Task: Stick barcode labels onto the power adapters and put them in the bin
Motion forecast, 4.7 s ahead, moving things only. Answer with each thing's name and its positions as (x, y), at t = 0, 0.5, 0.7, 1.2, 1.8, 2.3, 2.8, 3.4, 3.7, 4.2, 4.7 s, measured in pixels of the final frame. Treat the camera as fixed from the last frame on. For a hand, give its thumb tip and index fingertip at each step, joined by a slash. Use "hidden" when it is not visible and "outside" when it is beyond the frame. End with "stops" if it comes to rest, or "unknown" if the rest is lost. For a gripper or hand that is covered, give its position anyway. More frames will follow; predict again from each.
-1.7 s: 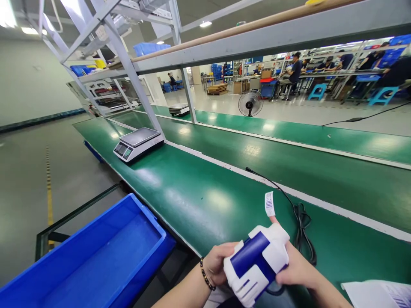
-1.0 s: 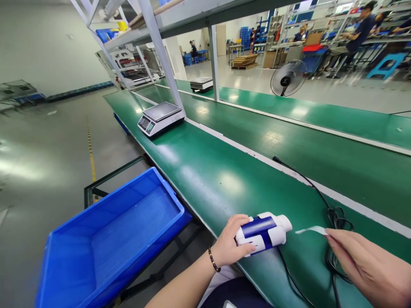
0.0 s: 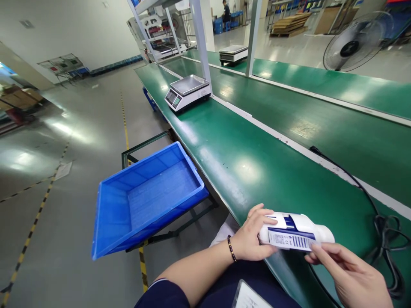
left hand: (280, 254)/(277, 225) (280, 254)/(278, 226) (279, 254)/(278, 226) (279, 254)/(277, 225) (279, 251)/(278, 225) (279, 250)/(278, 225) (278, 251)/(278, 225) (278, 252)/(279, 225) (279, 255)/(279, 225) (281, 237)/(279, 226) (270, 232)/(280, 226)

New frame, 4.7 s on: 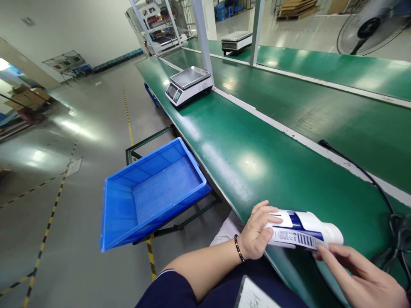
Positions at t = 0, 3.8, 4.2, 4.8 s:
left hand: (274, 231)/(285, 224) (283, 250)/(284, 222) (288, 246)/(284, 223) (282, 238)/(283, 223)

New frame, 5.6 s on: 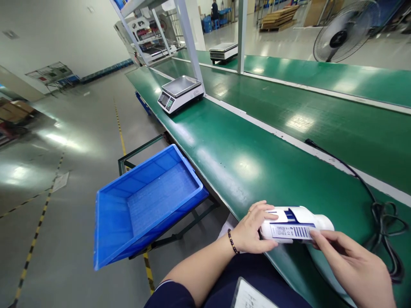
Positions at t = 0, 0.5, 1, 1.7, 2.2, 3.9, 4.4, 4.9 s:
white and blue power adapter with black cord: (295, 224) (297, 225) (297, 223) (291, 224) (268, 202) hidden hidden hidden
sheet of barcode labels: hidden hidden outside outside outside outside outside (373, 244)
white barcode label: hidden hidden hidden hidden hidden outside outside (399, 248)
left hand: (279, 248)/(279, 220) (280, 231)/(279, 222) (269, 230)/(271, 215) (264, 222)/(271, 212) (270, 214)/(281, 190) unknown
right hand: (312, 236)/(314, 237) (311, 233)/(314, 236) (251, 220)/(247, 207) (321, 205)/(304, 203) (295, 195)/(286, 196) (364, 266)/(350, 242) outside outside

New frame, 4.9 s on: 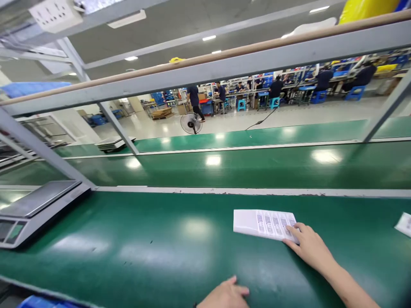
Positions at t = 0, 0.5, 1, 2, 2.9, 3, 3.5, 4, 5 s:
sheet of barcode labels: (265, 225) (250, 246) (254, 250) (243, 251) (242, 259) (242, 259) (243, 257) (245, 258) (246, 261)
white barcode label: (261, 222) (244, 245) (243, 250) (249, 214) (235, 226) (234, 223) (245, 210) stops
left hand: outside (244, 242)/(238, 234) (236, 237)/(237, 239) (237, 250)/(239, 250) (227, 232)/(229, 231) (227, 233)/(227, 222) (239, 256)/(235, 246) (239, 251)/(235, 246) (239, 249)/(234, 245)
right hand: (286, 237)/(286, 228) (256, 243)/(252, 230) (244, 236)/(239, 235) (257, 209)/(257, 210) (245, 222)/(245, 225) (246, 220)/(247, 224) (254, 210)/(255, 214) stops

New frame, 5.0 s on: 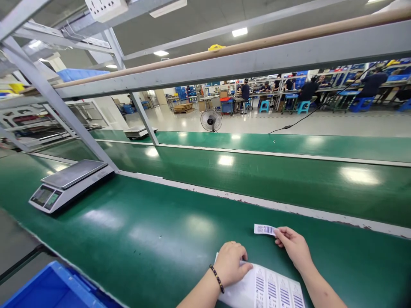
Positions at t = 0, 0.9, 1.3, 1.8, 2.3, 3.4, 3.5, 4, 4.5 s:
sheet of barcode labels: (261, 287) (266, 299) stops
white barcode label: (265, 229) (261, 249) (261, 249) (259, 247) stops
left hand: (252, 269)/(247, 262) (247, 267)/(243, 266) (246, 268)/(242, 266) (246, 267)/(241, 266) (246, 266)/(241, 265) (247, 267)/(241, 266) (246, 266)/(241, 266) (246, 265)/(242, 266) (243, 260)/(242, 266)
right hand: (273, 229)/(274, 234) (269, 238)/(269, 245) stops

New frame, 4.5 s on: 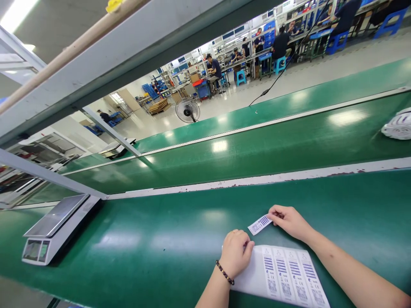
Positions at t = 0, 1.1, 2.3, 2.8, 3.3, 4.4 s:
sheet of barcode labels: (277, 274) (274, 262) hidden hidden hidden (223, 302)
white barcode label: (260, 224) (268, 187) (295, 133) (281, 136) (270, 132) (213, 231)
white and blue power adapter with black cord: (398, 127) (398, 127) (314, 141) (296, 144) (280, 145) (168, 251)
right hand: (267, 215)/(270, 221) (270, 209)/(268, 189) (329, 141)/(306, 135) (308, 148)/(291, 134) (298, 144)/(280, 134) (243, 219)/(222, 221)

